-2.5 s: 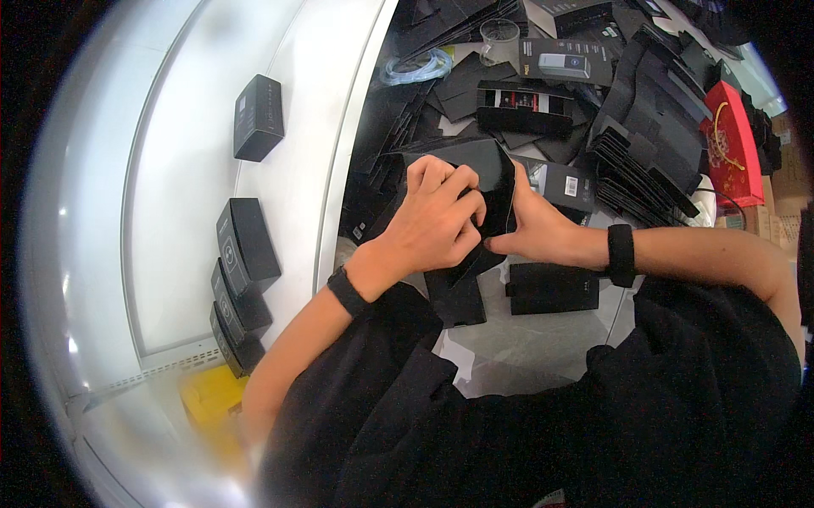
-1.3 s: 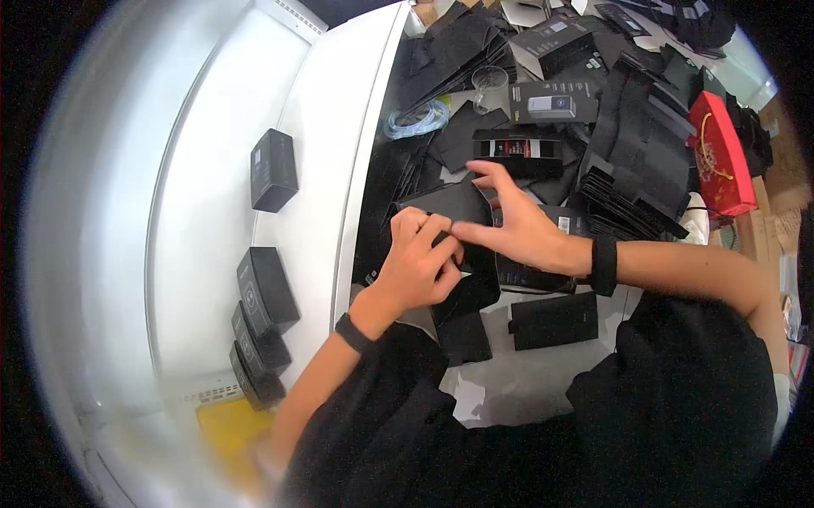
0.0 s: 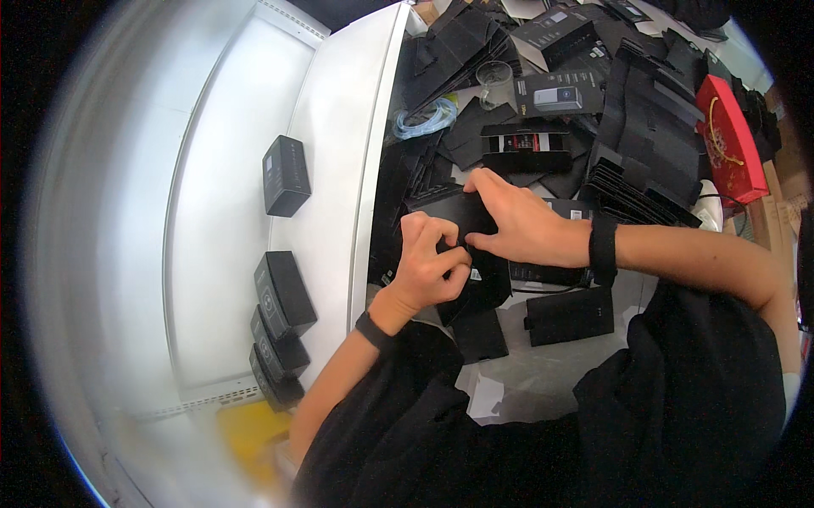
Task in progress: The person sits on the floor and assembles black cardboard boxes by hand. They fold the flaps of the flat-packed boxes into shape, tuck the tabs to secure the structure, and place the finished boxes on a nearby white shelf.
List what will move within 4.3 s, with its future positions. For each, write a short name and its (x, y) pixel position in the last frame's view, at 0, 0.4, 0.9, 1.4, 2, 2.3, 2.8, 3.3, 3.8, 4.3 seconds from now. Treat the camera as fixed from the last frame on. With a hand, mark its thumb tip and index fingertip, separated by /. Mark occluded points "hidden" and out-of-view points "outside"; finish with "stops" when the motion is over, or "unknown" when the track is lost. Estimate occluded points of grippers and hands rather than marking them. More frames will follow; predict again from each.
black cardboard box with flaps: (466, 241) (468, 248) (465, 259) (467, 259) (468, 263) (474, 255) (482, 258) (481, 276) stops
left hand: (458, 262)/(456, 262) (453, 262)/(452, 263) (450, 256)/(451, 256) (450, 251)/(448, 255) (443, 254)/(444, 260) (444, 255)/(448, 261) (445, 252)/(447, 255) (455, 272)/(459, 270) (468, 284)/(468, 262) (488, 277)/(461, 256)
right hand: (473, 237)/(474, 192) (478, 234)/(466, 196) (474, 268)/(462, 197) (468, 260)/(470, 195) (479, 259)/(468, 217) (493, 232)/(480, 200) (513, 253)/(497, 235) (510, 296)/(501, 250) (505, 297)/(486, 228) (488, 282)/(507, 234)

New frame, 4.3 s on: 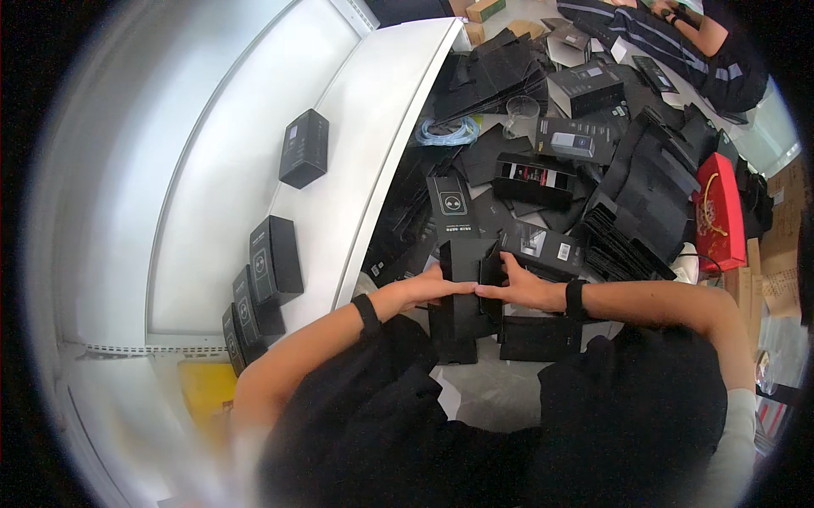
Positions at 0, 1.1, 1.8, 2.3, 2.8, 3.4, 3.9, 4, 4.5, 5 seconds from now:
black cardboard box with flaps: (468, 286) (478, 215) (463, 230) (459, 232) (460, 227) (471, 242) (477, 252) (485, 247) (498, 335) (509, 376)
left hand: (476, 287)/(452, 265) (481, 240)/(435, 179) (461, 245)/(413, 184) (460, 235)/(408, 190) (461, 236)/(408, 194) (465, 238)/(419, 195) (452, 242)/(446, 234) (436, 269)/(429, 274) (438, 352)/(462, 304) (460, 408)/(481, 357)
right hand: (476, 290)/(499, 254) (480, 255)/(507, 138) (481, 256)/(490, 149) (462, 278)/(485, 158) (476, 251)/(494, 145) (486, 261)/(503, 176) (467, 270)/(470, 216) (465, 271)/(475, 215) (495, 351)/(494, 285) (505, 387)/(498, 345)

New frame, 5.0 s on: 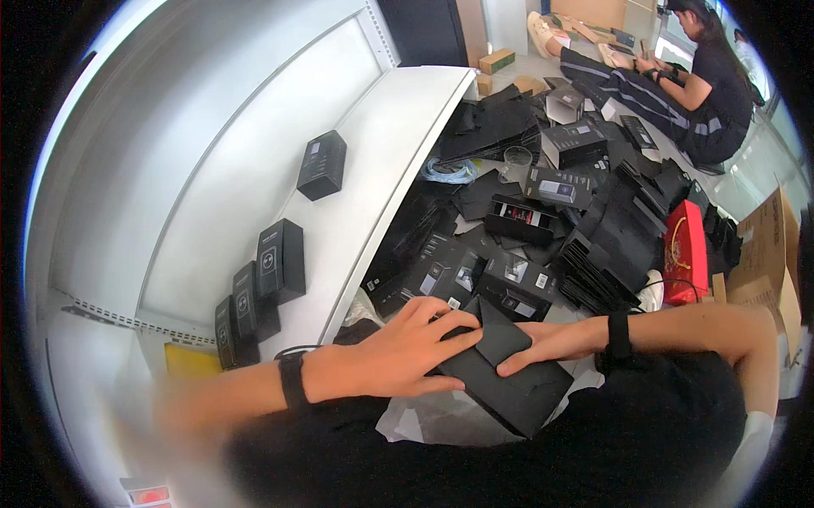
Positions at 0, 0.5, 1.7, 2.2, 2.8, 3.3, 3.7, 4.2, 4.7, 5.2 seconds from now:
black cardboard box with flaps: (499, 366) (495, 364) (494, 362) (486, 358) (483, 350) (484, 347) (484, 345) (482, 338) (465, 324) (463, 328)
left hand: (456, 392)/(477, 344) (445, 383)/(465, 356) (435, 382)/(478, 339) (423, 360)/(460, 322) (421, 355)/(451, 312) (415, 351)/(447, 306) (418, 344)/(445, 306) (433, 348)/(468, 325) (462, 389)/(486, 373) (457, 400)/(486, 385)
right hand: (497, 370)/(486, 348) (481, 366)/(485, 320) (489, 359)/(480, 316) (485, 348)/(474, 299) (486, 344)/(473, 292) (488, 341)/(473, 289) (490, 337)/(474, 291) (481, 328)/(472, 275) (470, 320)/(466, 260) (465, 322)/(464, 268)

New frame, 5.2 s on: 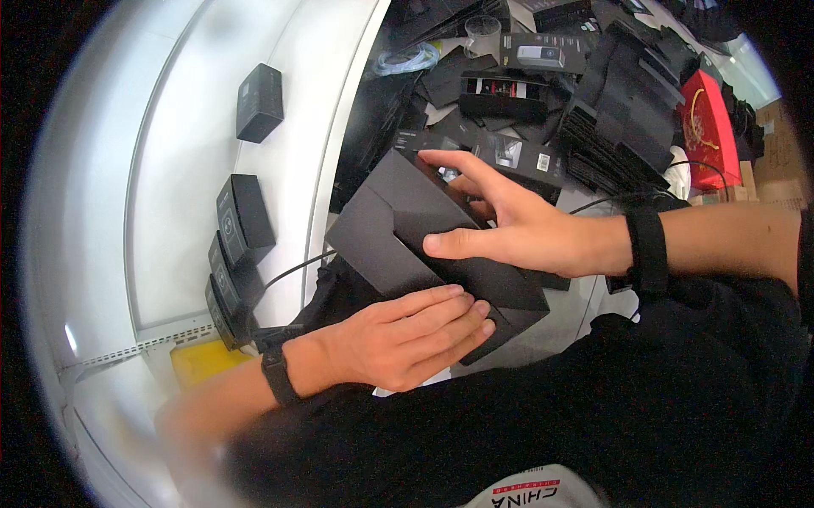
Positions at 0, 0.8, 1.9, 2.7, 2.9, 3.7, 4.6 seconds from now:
black cardboard box with flaps: (435, 251) (396, 145) (376, 160) (425, 249) (431, 252) (426, 258) (425, 251)
left hand: (449, 346)/(482, 323) (405, 266)/(412, 187) (384, 264)/(389, 205) (437, 298)/(438, 257) (437, 301)/(439, 265) (429, 296)/(437, 265) (427, 292)/(430, 251)
right hand: (428, 248)/(424, 167) (399, 103)/(447, 105) (424, 234)/(436, 150) (463, 266)/(473, 249) (464, 269)/(474, 251) (458, 273)/(466, 254) (460, 266)/(461, 247)

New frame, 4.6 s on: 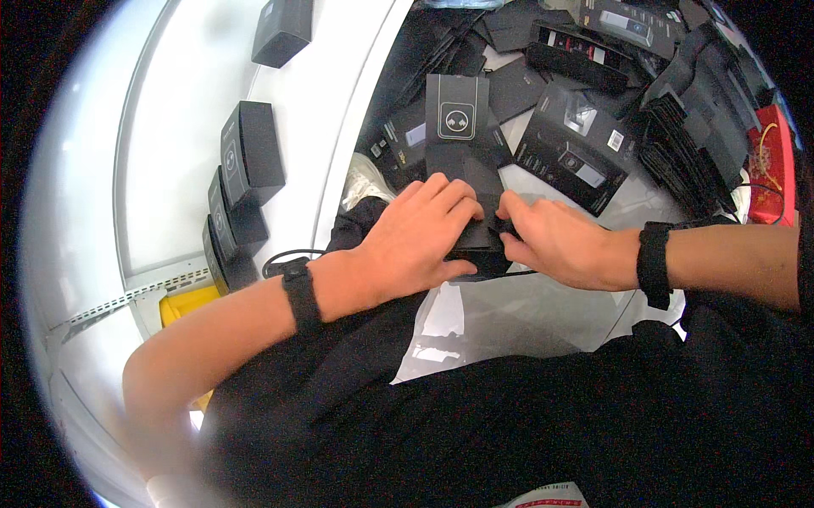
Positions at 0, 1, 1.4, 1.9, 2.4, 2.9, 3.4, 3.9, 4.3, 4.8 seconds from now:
black cardboard box with flaps: (468, 216) (462, 224) (464, 226) (466, 213) (467, 199) (453, 165) (423, 92) (473, 146) (490, 149) (577, 206)
left hand: (464, 266)/(476, 218) (460, 275)/(468, 232) (461, 274)/(471, 233) (466, 264)/(471, 207) (478, 261)/(427, 154) (453, 183)/(394, 152) (351, 144)/(413, 129) (476, 112)/(452, 101) (475, 101)/(450, 117) (488, 207)/(515, 171)
right hand: (509, 242)/(512, 218) (503, 253)/(513, 228) (503, 252)/(513, 227) (506, 238)/(507, 221) (494, 243)/(504, 208) (478, 218)/(457, 169) (460, 56)/(462, 64) (470, 146)/(496, 79) (467, 128)/(520, 103) (563, 230)/(560, 166)

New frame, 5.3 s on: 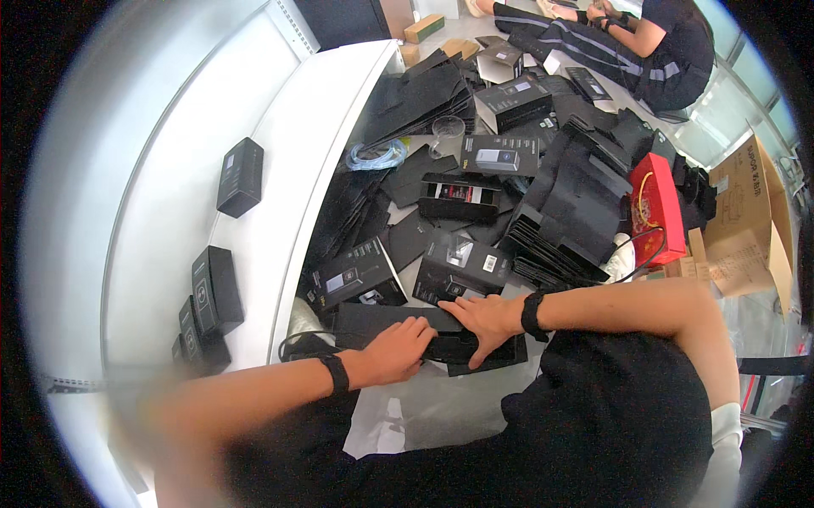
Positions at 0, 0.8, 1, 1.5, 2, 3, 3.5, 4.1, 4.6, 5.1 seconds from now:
black cardboard box with flaps: (458, 337) (459, 348) (450, 353) (438, 302) (439, 378) (458, 340) (477, 345) (471, 334) (486, 312) (463, 287)
flat printed black box sleeve with barcode: (460, 271) (460, 271) (460, 271) (460, 271) (455, 276) (420, 203) (441, 217) stops
flat black cardboard insert with tab: (493, 361) (493, 361) (493, 361) (495, 363) (457, 333) (475, 271) (475, 271) (475, 271) (475, 271) hidden
left hand: (415, 365)/(436, 333) (419, 381)/(438, 358) (400, 376)/(417, 363) (380, 350)/(396, 330) (393, 411)/(409, 397) (419, 367)/(428, 352) (432, 361)/(452, 337) (461, 394)/(483, 381) (469, 367)/(485, 364) (431, 313)/(439, 277)
right hand: (477, 368)/(444, 302) (460, 337)/(450, 315) (464, 311)/(461, 307) (529, 353)/(500, 340) (514, 357)/(482, 349) (451, 299)/(456, 299) (478, 331)/(481, 306) (570, 209)/(580, 178) (567, 220)/(575, 192) (564, 217)/(551, 189)

